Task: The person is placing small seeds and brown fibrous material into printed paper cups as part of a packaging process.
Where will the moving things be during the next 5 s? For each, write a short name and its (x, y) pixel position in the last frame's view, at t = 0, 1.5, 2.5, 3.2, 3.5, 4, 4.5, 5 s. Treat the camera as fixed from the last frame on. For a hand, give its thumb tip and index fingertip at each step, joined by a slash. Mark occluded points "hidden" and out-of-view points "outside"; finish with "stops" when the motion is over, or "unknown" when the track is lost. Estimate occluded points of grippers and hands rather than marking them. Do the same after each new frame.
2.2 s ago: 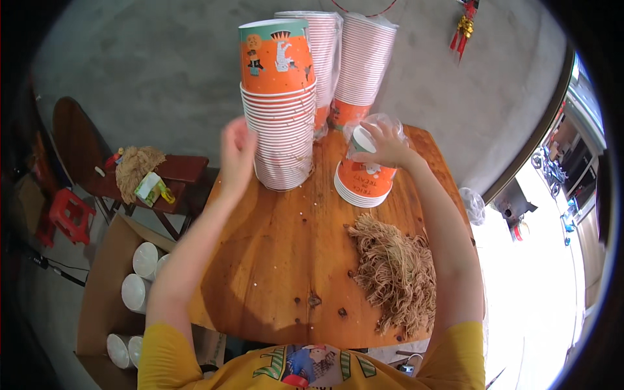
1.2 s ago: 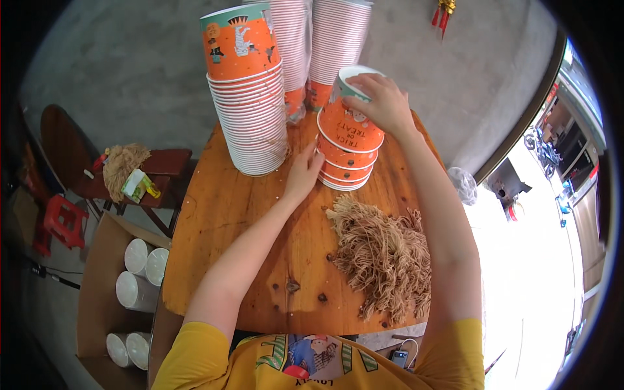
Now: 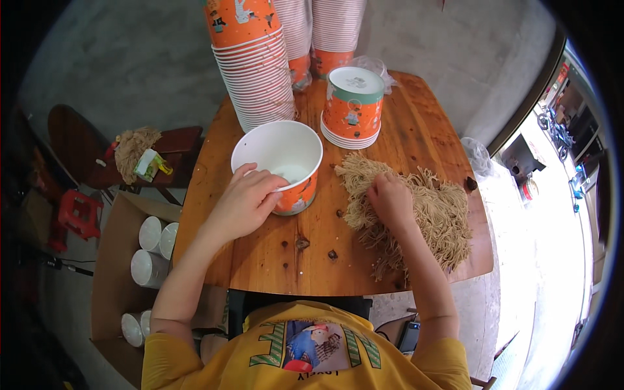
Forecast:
orange printed paper cup: (281, 168) (283, 163) (284, 164) (283, 162) (283, 162) (283, 162) (278, 153) (278, 154)
brown twine strand: hidden (327, 215) (317, 190) (321, 204) (315, 209) (315, 217) (322, 188) (314, 169)
left hand: (276, 194)/(282, 186) (319, 214)/(313, 211) (297, 174)/(302, 162) (315, 206)/(313, 202) (314, 198)/(309, 211) (312, 218)/(307, 224) (303, 181)/(303, 173) (293, 168)/(295, 157)
right hand: (375, 185)/(381, 186) (339, 210)/(337, 197) (325, 190)/(324, 195) (325, 203)/(323, 212) (320, 213)/(321, 210) (318, 222)/(318, 216) (331, 187)/(329, 189) (319, 168)/(318, 169)

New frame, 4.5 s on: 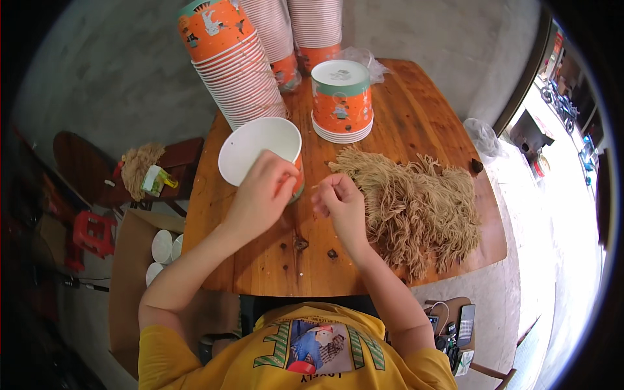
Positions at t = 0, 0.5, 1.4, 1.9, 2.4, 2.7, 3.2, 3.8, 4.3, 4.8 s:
orange printed paper cup: (262, 157) (267, 157) (268, 172) (272, 173) (274, 176) (278, 179) (278, 180) (282, 181) stops
brown twine strand: (315, 187) (305, 168) (294, 176) (307, 176) (323, 186) (321, 169) (322, 167) (320, 159) (336, 178) (324, 187)
left hand: (292, 182)/(290, 175) (283, 170)/(286, 159) (281, 181)/(292, 159) (296, 170)/(305, 171) (293, 156)/(293, 160) (320, 167)/(322, 172) (324, 171)/(323, 172) (326, 176)/(333, 182) (330, 171)/(337, 176) (326, 178)/(333, 173)
right hand: (323, 185)/(322, 187) (310, 167)/(310, 168) (299, 171)/(305, 167) (307, 179)/(311, 176) (337, 197)/(344, 198) (320, 175)/(326, 175) (291, 165)/(308, 167) (320, 142)/(317, 143) (338, 188)/(344, 187) (329, 196)/(330, 192)

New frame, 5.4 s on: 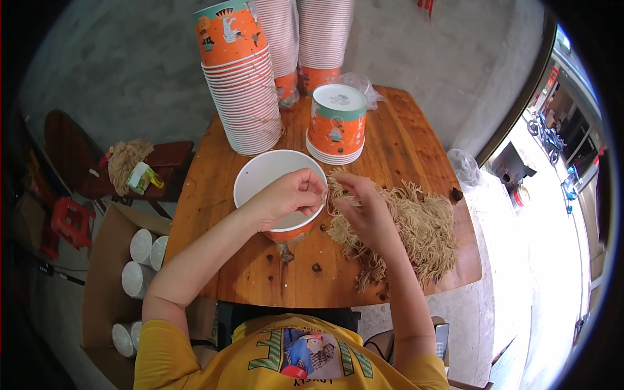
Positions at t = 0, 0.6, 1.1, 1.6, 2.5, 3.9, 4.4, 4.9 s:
left hand: (321, 198)/(323, 192) (320, 202)/(322, 194) (319, 201)/(323, 190) (315, 197)/(315, 192) (317, 198)/(317, 190) (315, 196)/(314, 181) (316, 195)/(316, 182) (318, 201)/(320, 189)
right hand: (338, 202)/(342, 181) (339, 199)/(338, 201) (327, 202)/(333, 196) (325, 202)/(332, 197) (325, 198)/(325, 198) stops

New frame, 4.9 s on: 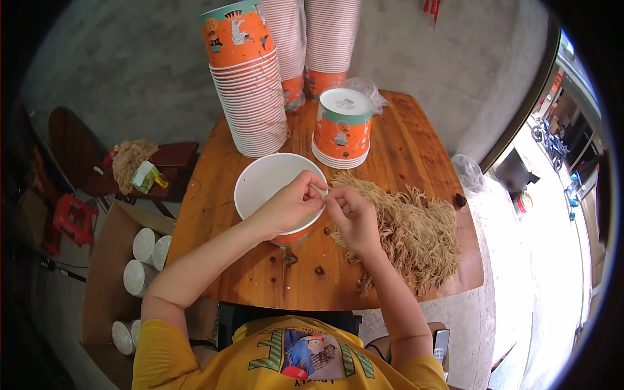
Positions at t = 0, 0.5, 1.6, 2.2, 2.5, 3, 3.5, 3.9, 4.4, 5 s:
brown twine strand: (325, 195) (327, 203) (325, 205) (322, 201) (323, 195) (324, 202) (319, 208) (319, 209) (319, 211) (327, 207)
left hand: (321, 204)/(324, 192) (316, 198)/(317, 197) (308, 193)/(308, 194) (314, 192)/(317, 192) (311, 194)/(314, 191) (317, 200)/(313, 197) (306, 215)/(318, 196) (305, 215)/(319, 200) (306, 212)/(310, 205) (310, 204)/(310, 200)
right hand: (328, 203)/(329, 200) (335, 204)/(334, 206) (335, 208)/(333, 211) (325, 209)/(330, 200) (330, 206)/(332, 202) (325, 209)/(327, 208) (333, 211)/(325, 213) (325, 218)/(323, 217) (326, 217)/(328, 216) (322, 211)/(328, 205)

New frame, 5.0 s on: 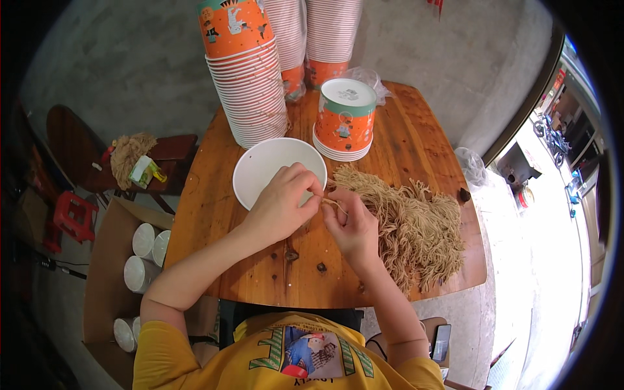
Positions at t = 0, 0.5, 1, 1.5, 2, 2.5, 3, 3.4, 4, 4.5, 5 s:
brown twine strand: (331, 203) (321, 196) (323, 193) (322, 194) stops

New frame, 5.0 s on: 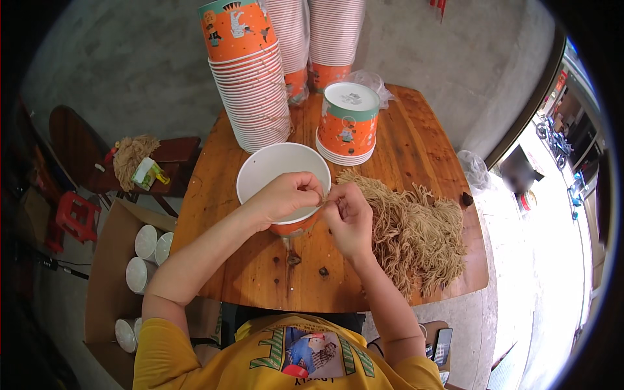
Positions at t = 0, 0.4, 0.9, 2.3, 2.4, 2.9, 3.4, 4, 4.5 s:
left hand: (317, 200)/(319, 201) (320, 203)/(319, 201) (318, 194)/(318, 196) (322, 194)/(321, 197) (323, 193)/(321, 195) (322, 187)/(320, 183) (323, 200)/(324, 191) (325, 200)/(322, 194) (322, 203)/(319, 199)
right hand: (325, 204)/(330, 199) (327, 205)/(332, 201) (327, 203)/(333, 198) (330, 199)/(335, 194) (330, 202)/(336, 196) (334, 202)/(341, 198) (337, 203)/(342, 203) (334, 206)/(337, 205) (332, 204)/(334, 206)

